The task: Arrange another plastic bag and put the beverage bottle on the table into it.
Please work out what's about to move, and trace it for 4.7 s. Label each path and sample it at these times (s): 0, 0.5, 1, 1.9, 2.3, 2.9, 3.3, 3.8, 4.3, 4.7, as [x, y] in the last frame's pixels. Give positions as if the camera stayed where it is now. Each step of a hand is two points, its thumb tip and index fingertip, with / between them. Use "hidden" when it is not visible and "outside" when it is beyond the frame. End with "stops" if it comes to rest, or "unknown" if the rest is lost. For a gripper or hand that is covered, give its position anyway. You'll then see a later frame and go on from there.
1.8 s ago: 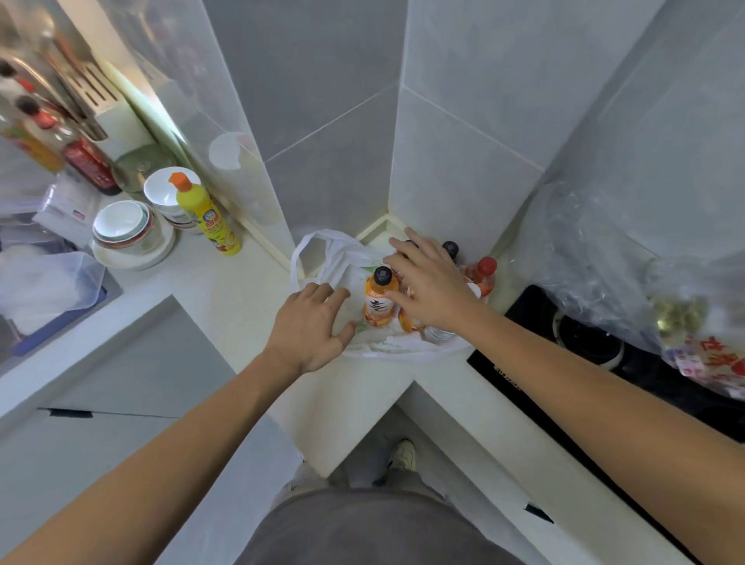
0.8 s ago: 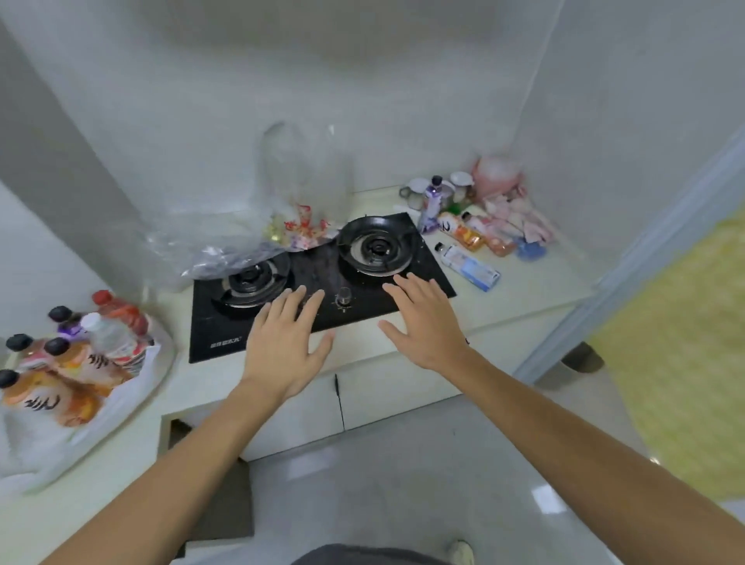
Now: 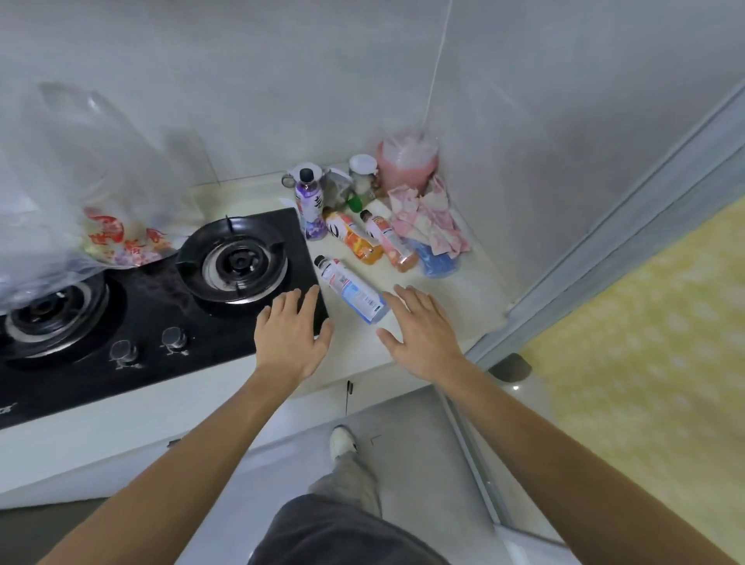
clear bottle with blue and white label: [352, 290] [352, 290] [357, 286] [243, 308] outside outside outside outside outside outside
pink drink bottle: [389, 241] [389, 241] [383, 241] [279, 267] outside outside outside outside outside outside
left hand: [326, 322]/[310, 294] [347, 270]/[327, 254] [362, 263]/[332, 270] [261, 291]/[215, 294] outside outside outside outside outside outside
right hand: [382, 328]/[388, 293] [390, 250]/[387, 223] [386, 247]/[379, 210] [279, 282]/[261, 236] outside outside outside outside outside outside

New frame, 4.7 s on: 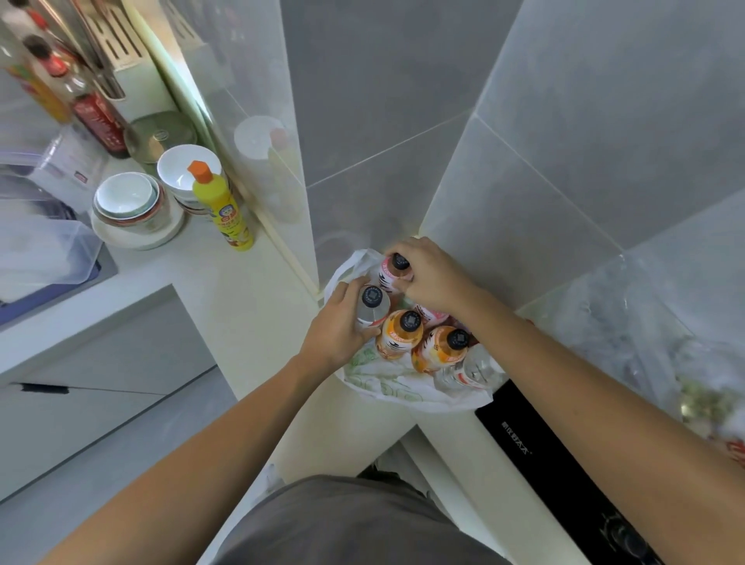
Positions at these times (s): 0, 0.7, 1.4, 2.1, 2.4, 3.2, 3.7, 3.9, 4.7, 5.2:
white plastic bag with green print: [402, 367] [384, 359] [385, 366] [396, 372] [396, 375] [402, 398] stops
left hand: [387, 329]/[371, 282] [319, 373]/[343, 359] [355, 412]/[363, 380] [404, 441]/[404, 444] [406, 456]/[396, 457] [408, 444]/[410, 399] outside outside outside outside
right hand: [397, 283]/[390, 258] [365, 309]/[370, 284] [375, 306]/[378, 278] [400, 347]/[401, 309] [400, 345]/[404, 309] [484, 438]/[508, 398] outside outside outside outside

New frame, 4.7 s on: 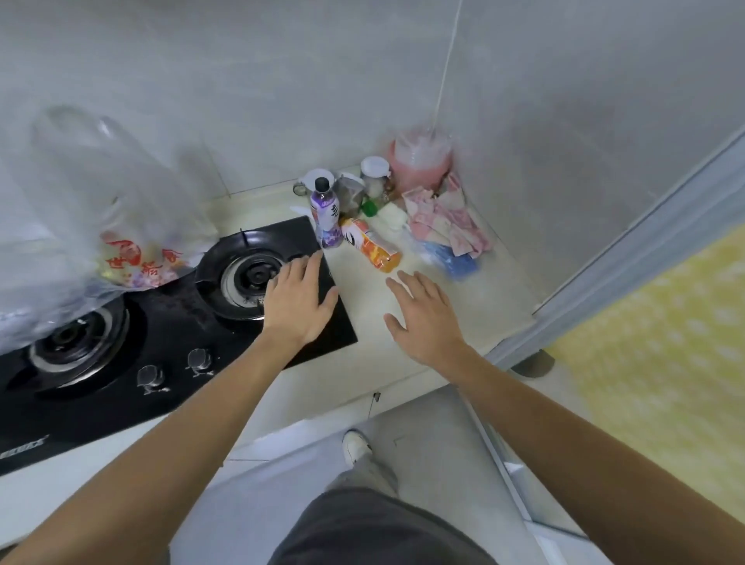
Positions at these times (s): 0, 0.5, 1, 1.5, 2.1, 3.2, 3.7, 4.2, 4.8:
purple drink bottle: [326, 213] [324, 210] [329, 216] [336, 242] [124, 415] outside outside outside outside
orange drink bottle: [371, 243] [371, 243] [369, 251] [402, 258] [212, 334] outside outside outside outside
left hand: [335, 289]/[316, 254] [336, 216]/[301, 196] [344, 218]/[322, 205] [358, 243]/[328, 230] [168, 402]/[94, 419] outside outside outside outside
right hand: [389, 313]/[393, 278] [373, 252]/[375, 231] [377, 263]/[386, 243] [403, 283]/[407, 256] [224, 381]/[191, 299] outside outside outside outside

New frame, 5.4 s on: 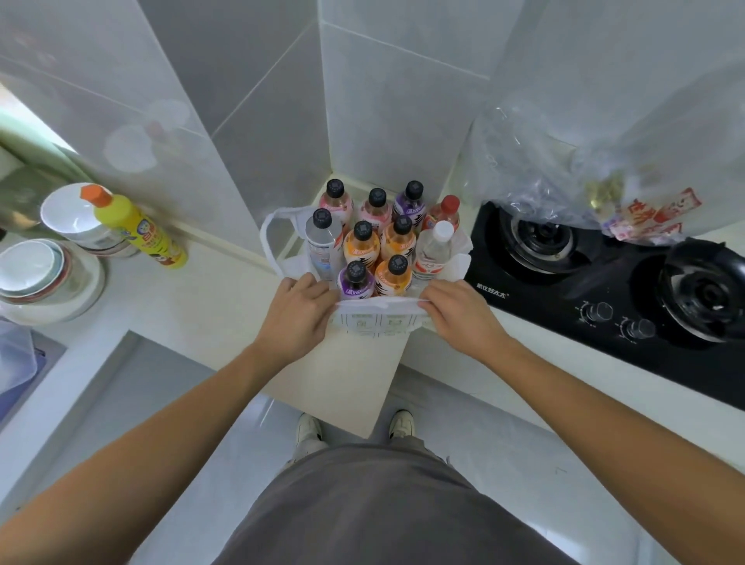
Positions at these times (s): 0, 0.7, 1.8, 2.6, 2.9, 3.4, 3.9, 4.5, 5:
white plastic bag with green print: [375, 301] [375, 289] [381, 271] [381, 251] [387, 240] [441, 279] outside outside outside
left hand: [331, 303]/[329, 307] [302, 230]/[292, 239] [305, 178]/[309, 190] [326, 96]/[338, 106] [338, 60]/[349, 69] [492, 26]/[502, 44] outside outside outside
right hand: [424, 301]/[430, 309] [463, 264]/[462, 269] [508, 213]/[495, 213] [503, 136]/[493, 141] [520, 119]/[507, 127] [668, 177]/[640, 183] outside outside outside

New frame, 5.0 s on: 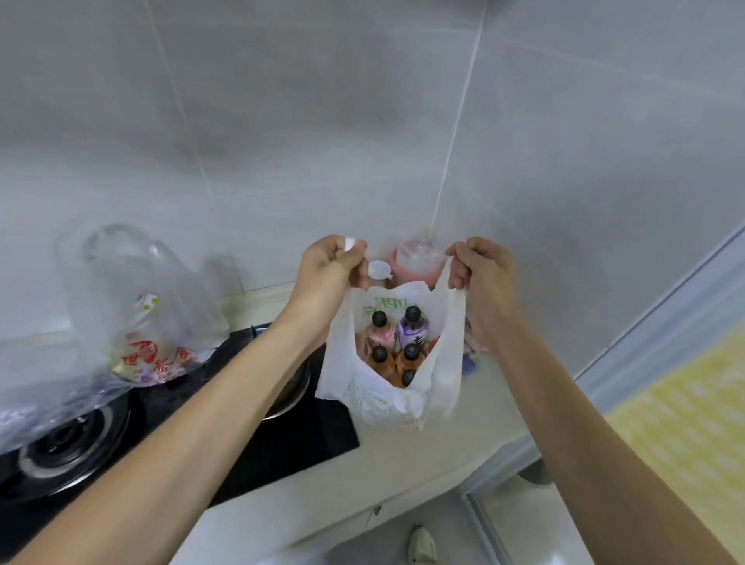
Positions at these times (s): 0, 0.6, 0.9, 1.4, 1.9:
white plastic bag with green print: [393, 361] [407, 303] [409, 308] [401, 329] [399, 334]
left hand: [356, 248]/[361, 258] [359, 207]/[360, 220] [355, 218]/[363, 226] [355, 261]/[359, 277] [356, 266]/[348, 278]
right hand: [459, 252]/[449, 261] [428, 210]/[424, 218] [425, 222]/[423, 236] [423, 246]/[423, 253] [418, 256]/[417, 258]

